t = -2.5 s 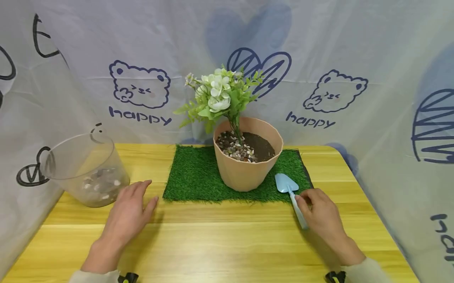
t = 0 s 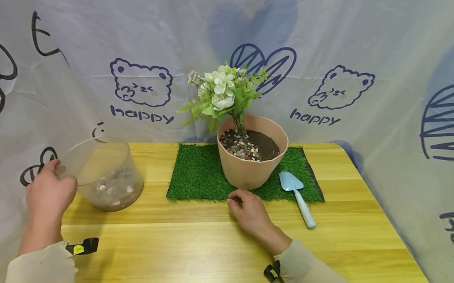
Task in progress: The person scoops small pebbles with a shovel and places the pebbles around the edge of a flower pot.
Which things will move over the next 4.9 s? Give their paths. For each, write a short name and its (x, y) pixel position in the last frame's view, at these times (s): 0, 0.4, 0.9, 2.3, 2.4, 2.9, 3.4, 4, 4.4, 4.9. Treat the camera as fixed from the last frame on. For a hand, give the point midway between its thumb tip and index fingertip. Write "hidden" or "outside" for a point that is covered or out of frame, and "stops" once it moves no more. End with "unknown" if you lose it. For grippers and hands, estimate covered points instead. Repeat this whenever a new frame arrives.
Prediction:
clear plastic tub of pebbles: (104, 175) (121, 183) (126, 190) (172, 207) (176, 208) (194, 209) (212, 208) (231, 209) stops
large reddish-brown pebble: hidden hidden hidden (184, 219) (187, 219) (202, 219) (218, 219) (234, 220) stops
white oval pebble: hidden hidden hidden (172, 226) (175, 226) (190, 226) (207, 226) (223, 226) stops
left hand: (64, 168) (85, 168) (97, 172) (152, 184) (156, 184) (169, 183) (187, 184) (204, 185) (208, 188) (207, 183)
right hand: (227, 196) (222, 191) (207, 190) (209, 194) (212, 194) (227, 197) (242, 191) (258, 189) (260, 189) (260, 192)

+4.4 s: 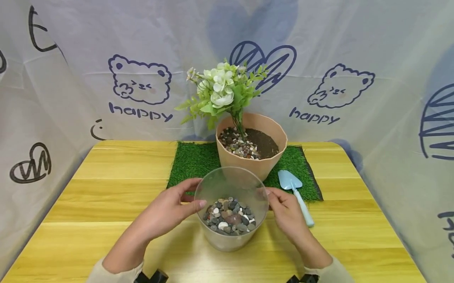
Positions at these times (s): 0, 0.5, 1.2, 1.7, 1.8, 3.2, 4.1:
light blue garden shovel: (296, 193) (296, 193) (296, 193) (296, 193) (296, 193) (298, 190) (307, 177)
right hand: (259, 188) (259, 191) (278, 191) (298, 192) (299, 194) (304, 208) (311, 178)

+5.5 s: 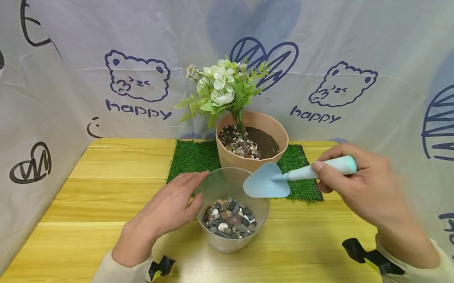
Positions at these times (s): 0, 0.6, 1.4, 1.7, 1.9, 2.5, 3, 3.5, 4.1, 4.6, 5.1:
light blue garden shovel: (293, 175) (253, 192) (254, 196) (252, 195) (250, 197) (249, 197) (248, 200) (246, 201) (244, 206) (247, 211) (247, 210)
large reddish-brown pebble: (234, 220) (234, 220) (234, 220) (234, 220) (234, 220) (234, 220) (234, 220) (232, 222) (229, 225) (221, 233) (218, 230)
right hand: (309, 165) (256, 187) (256, 190) (253, 188) (252, 189) (250, 188) (249, 190) (247, 192) (248, 195) (253, 194) (258, 191)

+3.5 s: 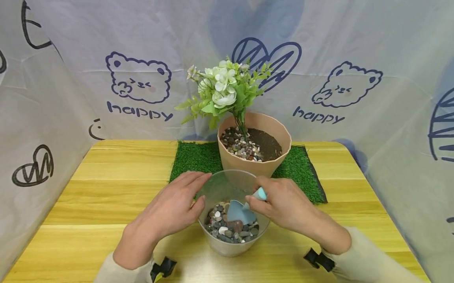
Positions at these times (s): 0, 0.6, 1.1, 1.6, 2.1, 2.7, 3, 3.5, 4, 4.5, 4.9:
light blue garden shovel: (248, 204) (247, 209) (249, 214) (249, 214) (252, 209) (267, 193) (285, 166) (296, 137) (287, 135) (288, 133) (294, 133)
large reddish-brown pebble: (235, 226) (231, 229) (224, 237) (221, 234) (219, 231) (229, 209) (245, 172) (262, 136) (256, 141) stops
right hand: (249, 195) (250, 198) (256, 197) (260, 193) (265, 190) (282, 175) (302, 153) (310, 128) (297, 128) (294, 129) (303, 127)

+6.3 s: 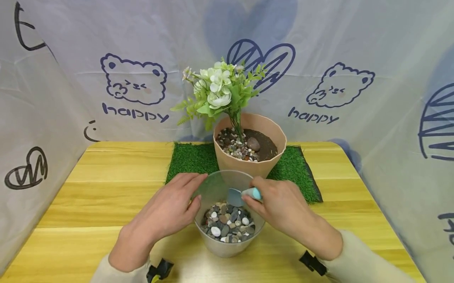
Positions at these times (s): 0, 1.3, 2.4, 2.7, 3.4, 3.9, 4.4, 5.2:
light blue garden shovel: (243, 195) (235, 203) (237, 209) (234, 210) (237, 216) (232, 214) stops
white oval pebble: (216, 231) (216, 231) (222, 233) (222, 232) (227, 238) (223, 231) (223, 233) (219, 232)
right hand: (246, 193) (239, 197) (243, 200) (240, 202) (240, 206) (234, 204) stops

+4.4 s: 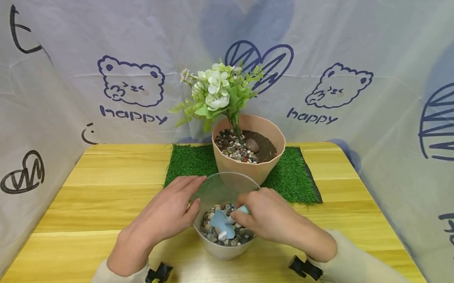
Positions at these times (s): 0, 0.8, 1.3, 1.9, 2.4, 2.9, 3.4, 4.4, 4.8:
light blue garden shovel: (231, 219) (231, 219) (232, 220) (232, 219) (234, 222) (232, 223) (232, 223) (240, 214) (245, 215)
right hand: (232, 209) (234, 209) (233, 210) (234, 211) (236, 214) (235, 213) (235, 215) (251, 201) (259, 198)

